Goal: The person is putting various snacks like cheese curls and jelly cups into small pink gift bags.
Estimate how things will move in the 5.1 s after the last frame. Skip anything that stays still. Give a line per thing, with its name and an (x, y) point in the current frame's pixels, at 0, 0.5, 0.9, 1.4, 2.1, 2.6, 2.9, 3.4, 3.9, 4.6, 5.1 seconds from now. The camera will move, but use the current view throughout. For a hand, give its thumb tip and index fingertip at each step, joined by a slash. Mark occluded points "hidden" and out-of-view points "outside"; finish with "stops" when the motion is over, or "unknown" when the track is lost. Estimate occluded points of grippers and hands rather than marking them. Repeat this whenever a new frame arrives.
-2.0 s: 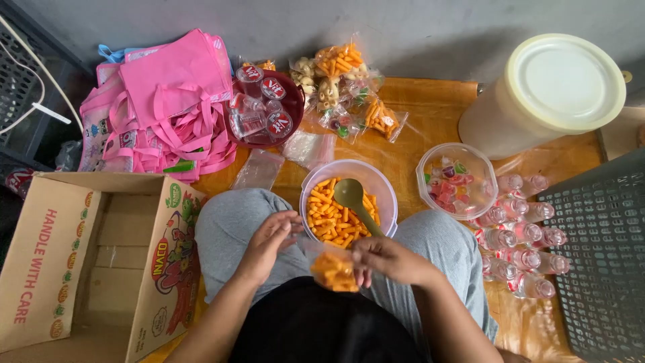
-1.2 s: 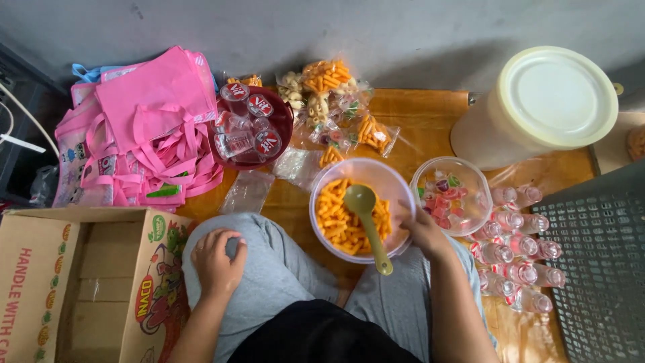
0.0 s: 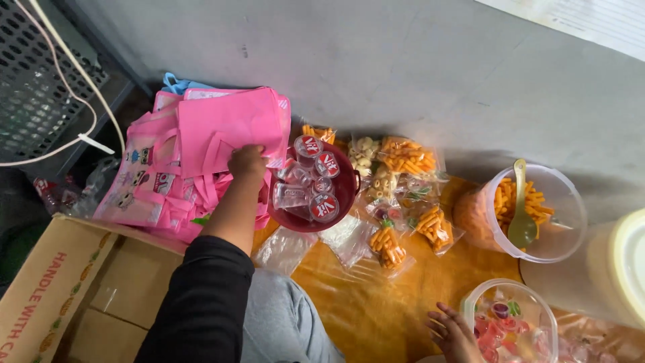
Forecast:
pink gift bag: (232, 131) (207, 141) (368, 322) (402, 354) (392, 320) (391, 324) (396, 328) (398, 323) (391, 319) (378, 310) (376, 308)
sealed Vit water cup: (324, 208) (324, 208) (324, 208) (324, 208) (324, 208) (324, 208) (318, 208) (334, 202) (344, 257) (357, 325) (357, 325)
clear packet of jelly cups: (388, 215) (388, 215) (388, 215) (388, 215) (388, 215) (388, 215) (388, 215) (388, 215) (388, 215) (378, 209) (400, 232)
left hand: (265, 160)/(264, 153) (238, 171)/(224, 179) (345, 326)/(349, 338) (335, 355)/(318, 322) (338, 318)/(352, 282) (344, 334)/(354, 288) (345, 359)/(363, 307) (344, 351)/(356, 300) (335, 352)/(358, 301) (342, 329)/(354, 283) (342, 328)/(349, 279)
right hand: (443, 314)/(440, 305) (393, 312)/(398, 294) outside (476, 352)/(470, 338) (358, 321)/(353, 312) (357, 349)/(357, 326) (315, 230)/(311, 189) (322, 214)/(333, 183) (356, 312)/(365, 321) (385, 206)/(385, 197) (422, 233)/(417, 229)

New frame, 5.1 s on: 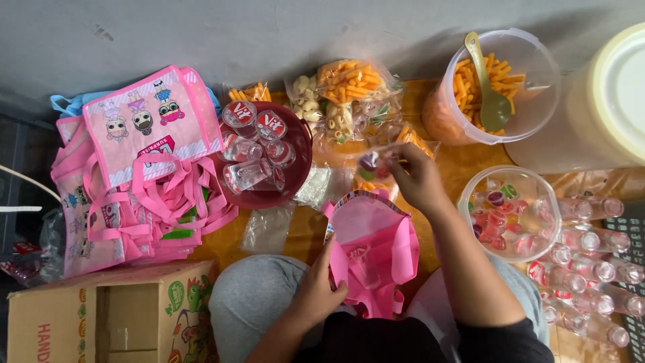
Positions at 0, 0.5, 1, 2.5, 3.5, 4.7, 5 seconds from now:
small packet of cheese curls: (373, 188) (373, 188) (409, 191) hidden hidden hidden hidden
pink gift bag: (370, 252) (373, 260) (369, 260) (369, 259) (377, 247) (342, 253) (105, 301)
clear packet of jelly cups: (372, 165) (361, 263) (361, 263) hidden hidden hidden hidden
packet of pale ring snacks: (340, 121) (340, 121) (340, 121) (367, 237) (381, 251) hidden hidden
left hand: (344, 283)/(334, 235) (342, 299)/(335, 247) (338, 289)/(329, 241) (336, 283)/(334, 241) (363, 237)/(363, 226) (293, 324)/(320, 315) outside
right hand: (390, 160)/(385, 158) (388, 176)/(391, 160) (410, 219)/(404, 195) (385, 292)/(373, 254) (415, 305)/(413, 298) (499, 284)/(506, 280) (469, 268)/(473, 268)

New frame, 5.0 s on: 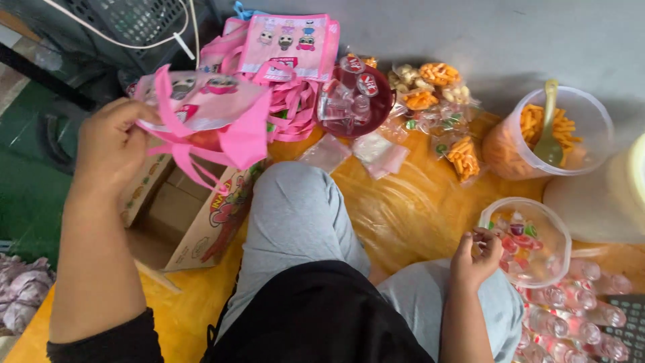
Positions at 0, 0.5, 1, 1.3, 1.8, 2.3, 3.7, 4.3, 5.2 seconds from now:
pink gift bag: (207, 119) (164, 217) (149, 213) stops
pink gift bag: (285, 46) (285, 46) (285, 46) (283, 43) (286, 45) (367, 197) (407, 213) (402, 200) (419, 193)
left hand: (129, 135)/(159, 125) (171, 222)/(166, 226) (282, 81)/(287, 56) (280, 89)/(283, 81) (296, 66)/(288, 67) (366, 209)/(364, 183) (374, 187)/(364, 199) (357, 198)/(358, 165) (371, 211)/(393, 172)
right hand: (471, 235)/(474, 235) (456, 229)/(457, 224) (442, 222)/(439, 220) (440, 221)/(438, 219) (437, 221)/(434, 220) (364, 216)/(383, 205) (432, 239)/(434, 225) (437, 249)/(438, 236) (346, 131)/(348, 99)

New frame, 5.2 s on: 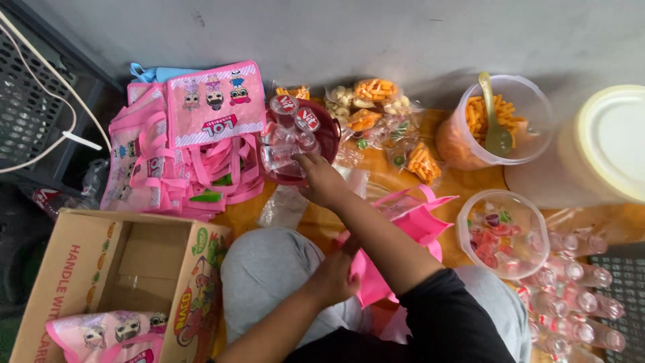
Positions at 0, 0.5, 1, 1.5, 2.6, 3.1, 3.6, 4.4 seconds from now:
small packet of cheese curls: (423, 163) (423, 163) (423, 163) (423, 163) (423, 163) (423, 163) (423, 163) (430, 192)
pink gift bag: (398, 242) (404, 231) (387, 225) (387, 228) (371, 217) stops
sealed Vit water cup: (281, 156) (277, 155) (378, 244) (363, 252) (346, 240) stops
clear packet of jelly cups: (399, 158) (399, 158) (399, 158) (399, 158) (437, 165) (378, 205) (378, 205) hidden
packet of pale puffed snacks: (397, 105) (397, 105) (397, 105) (397, 105) (397, 105) (397, 105) (410, 107) (382, 216)
left hand: (356, 275)/(366, 228) (366, 288)/(375, 270) (354, 263)/(355, 226) (344, 257)/(349, 222) (321, 237)/(324, 207) (317, 236)/(321, 208) (318, 235)/(320, 206) (322, 237)/(321, 211)
right hand: (302, 189)/(293, 156) (276, 172)/(278, 144) (375, 258)/(367, 242) (355, 247)/(370, 258) (433, 165)/(429, 157) (420, 143)/(433, 121) (414, 118)/(429, 114) (415, 204)/(427, 189)

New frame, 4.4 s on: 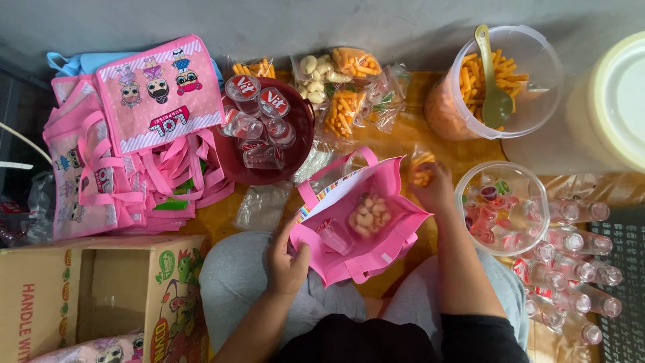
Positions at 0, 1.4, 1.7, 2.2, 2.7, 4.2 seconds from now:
pink gift bag: (358, 222) (374, 231) (370, 231) (342, 233) (40, 329) (82, 321)
left hand: (303, 244)/(299, 217) (377, 237)/(379, 233) (389, 264)/(390, 239) (296, 248)/(311, 244) outside (197, 128)/(191, 137)
right hand: (406, 187)/(418, 169) (385, 244)/(386, 242) (390, 243)/(397, 226) (463, 207)/(460, 208) (440, 208)/(436, 208) (395, 226)/(395, 221)

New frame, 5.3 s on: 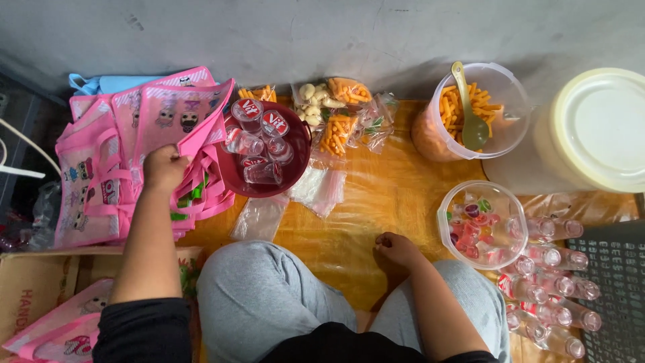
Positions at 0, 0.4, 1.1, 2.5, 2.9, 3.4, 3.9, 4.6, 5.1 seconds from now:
pink gift bag: (186, 121) (275, 254) (336, 299) (395, 268) (366, 243) (363, 253) (350, 260) (356, 248) (365, 251)
sealed Vit water cup: (262, 171) (262, 171) (262, 171) (262, 171) (262, 171) (262, 171) (262, 171) (255, 172) (339, 237)
left hand: (192, 160)/(188, 159) (309, 266)/(290, 242) (376, 339)/(359, 327) (355, 302)/(362, 288) (288, 244)/(292, 243) (312, 255)/(319, 239) (327, 279)/(322, 230) (317, 272)/(316, 219) (323, 278)/(318, 219)
right hand: (378, 247)/(378, 243) (331, 308)/(330, 277) (358, 300)/(357, 305) (403, 274)/(404, 275) (437, 259)/(438, 265) (399, 286)/(409, 273) (365, 227)/(369, 204) (258, 181)/(266, 163) (342, 248)/(336, 236)

